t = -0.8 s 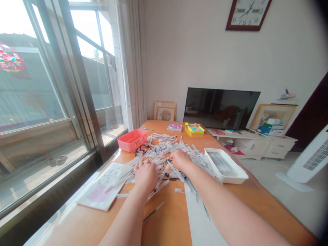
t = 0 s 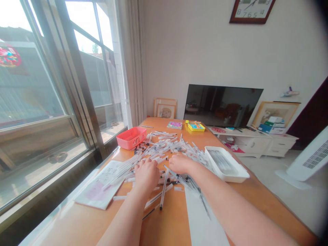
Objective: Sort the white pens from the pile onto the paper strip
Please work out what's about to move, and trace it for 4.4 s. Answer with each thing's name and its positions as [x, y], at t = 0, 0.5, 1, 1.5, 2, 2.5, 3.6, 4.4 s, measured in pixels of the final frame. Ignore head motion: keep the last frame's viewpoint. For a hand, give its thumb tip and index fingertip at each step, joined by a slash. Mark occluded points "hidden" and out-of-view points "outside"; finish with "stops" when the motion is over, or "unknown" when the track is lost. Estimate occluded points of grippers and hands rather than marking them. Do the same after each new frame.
thin black pen refill: hidden hidden hidden hidden hidden hidden [190, 169] [207, 161]
left hand: [156, 167]/[157, 168] [162, 164]/[159, 168] [165, 166]/[163, 166] [165, 174]/[165, 171] [160, 169]/[157, 168] [168, 174]/[172, 172] [159, 168]/[160, 167] [175, 184]/[179, 184]
right hand: [171, 166]/[172, 168] [178, 199]/[169, 193] [183, 171]/[178, 166] [188, 184]/[189, 181] [190, 186]/[184, 180] [196, 180]/[195, 183] [197, 169]/[194, 162] [205, 165]/[207, 164]

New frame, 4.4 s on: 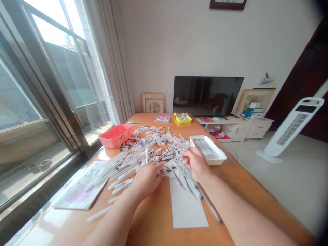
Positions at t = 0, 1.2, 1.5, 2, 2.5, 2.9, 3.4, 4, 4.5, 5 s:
translucent white pen: hidden hidden hidden hidden [150, 162] [158, 165] [159, 161] [167, 162] [167, 162] [166, 165]
thin black pen refill: [187, 150] [176, 160] [175, 159] [176, 159] [178, 158] [177, 163] [170, 170] [176, 154] [176, 155] [171, 160]
left hand: [158, 175]/[163, 175] [132, 165]/[133, 163] [134, 162]/[132, 157] [137, 162]/[139, 160] [152, 158]/[154, 156] [164, 165]/[165, 165] [151, 152]/[154, 154] [165, 167]/[167, 167] [164, 168]/[167, 169] [165, 169]/[169, 170]
right hand: [185, 154]/[187, 153] [174, 160]/[174, 157] [174, 160]/[174, 157] [176, 159]/[175, 156] [181, 152]/[182, 154] [177, 153]/[178, 157] [169, 161]/[169, 165] [183, 150]/[184, 149] [183, 149]/[185, 149] [176, 154]/[177, 154]

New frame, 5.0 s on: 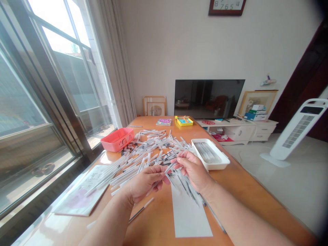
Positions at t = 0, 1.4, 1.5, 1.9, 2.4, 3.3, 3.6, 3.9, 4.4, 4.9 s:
translucent white pen: [167, 169] [152, 164] [152, 164] [148, 161] [141, 161] [149, 160] [156, 159] [167, 165] [172, 168] [172, 169]
left hand: [166, 174]/[170, 175] [154, 164]/[155, 164] [154, 165]/[154, 164] [151, 162]/[152, 160] [145, 160]/[145, 158] [153, 161]/[154, 162] [157, 164]/[159, 163] [165, 168]/[166, 169] [170, 173]/[171, 173] [171, 173]/[172, 175]
right hand: [178, 158]/[179, 158] [169, 175]/[165, 175] [167, 176]/[164, 177] [175, 172]/[173, 174] [170, 158]/[167, 160] [158, 150]/[159, 148] [169, 150]/[168, 149] [181, 162]/[180, 161] [178, 167]/[177, 167] [177, 169]/[176, 169]

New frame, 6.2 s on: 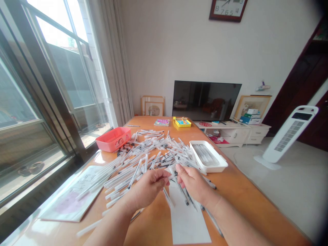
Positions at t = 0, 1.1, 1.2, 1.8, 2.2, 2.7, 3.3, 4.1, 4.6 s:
translucent white pen: [172, 176] [172, 177] [172, 176] [172, 176] [171, 173] [174, 174] [172, 174] [182, 167] [181, 168]
right hand: [178, 166]/[180, 181] [176, 169]/[182, 183] [178, 167]/[180, 181] [178, 168]/[181, 181] [176, 171]/[182, 182] [181, 165]/[185, 177] [175, 169]/[174, 176] [187, 161]/[186, 164] [187, 160]/[186, 165]

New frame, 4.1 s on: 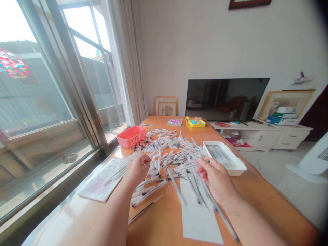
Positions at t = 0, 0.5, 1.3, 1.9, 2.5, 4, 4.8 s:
translucent white pen: [194, 165] [193, 165] [191, 162] [188, 163] [187, 163] [187, 162] [208, 140]
right hand: [199, 159]/[199, 163] [199, 159]/[199, 164] [203, 157]/[199, 159] [200, 159]/[196, 161] [199, 160]/[196, 161] [196, 160]/[194, 157] [207, 151]/[207, 155]

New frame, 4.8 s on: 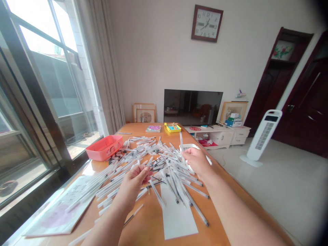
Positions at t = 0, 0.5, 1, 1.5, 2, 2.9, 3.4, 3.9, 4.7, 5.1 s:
translucent white pen: [181, 145] [188, 153] hidden hidden hidden hidden hidden hidden hidden hidden
left hand: [151, 167]/[151, 172] [141, 163]/[142, 168] [130, 161]/[131, 164] [124, 163]/[125, 164] [123, 171]/[124, 169] [119, 176]/[123, 171] [124, 176]/[129, 175] [129, 173]/[132, 172] [134, 162]/[136, 165] [135, 163]/[138, 163]
right hand: [181, 154]/[181, 158] [189, 158]/[190, 157] [189, 157]/[188, 159] [168, 170]/[168, 173] [154, 184]/[152, 186] [147, 165]/[144, 166] [143, 168]/[142, 169] [146, 166]/[145, 167] [154, 171]/[154, 172] [162, 180]/[161, 181]

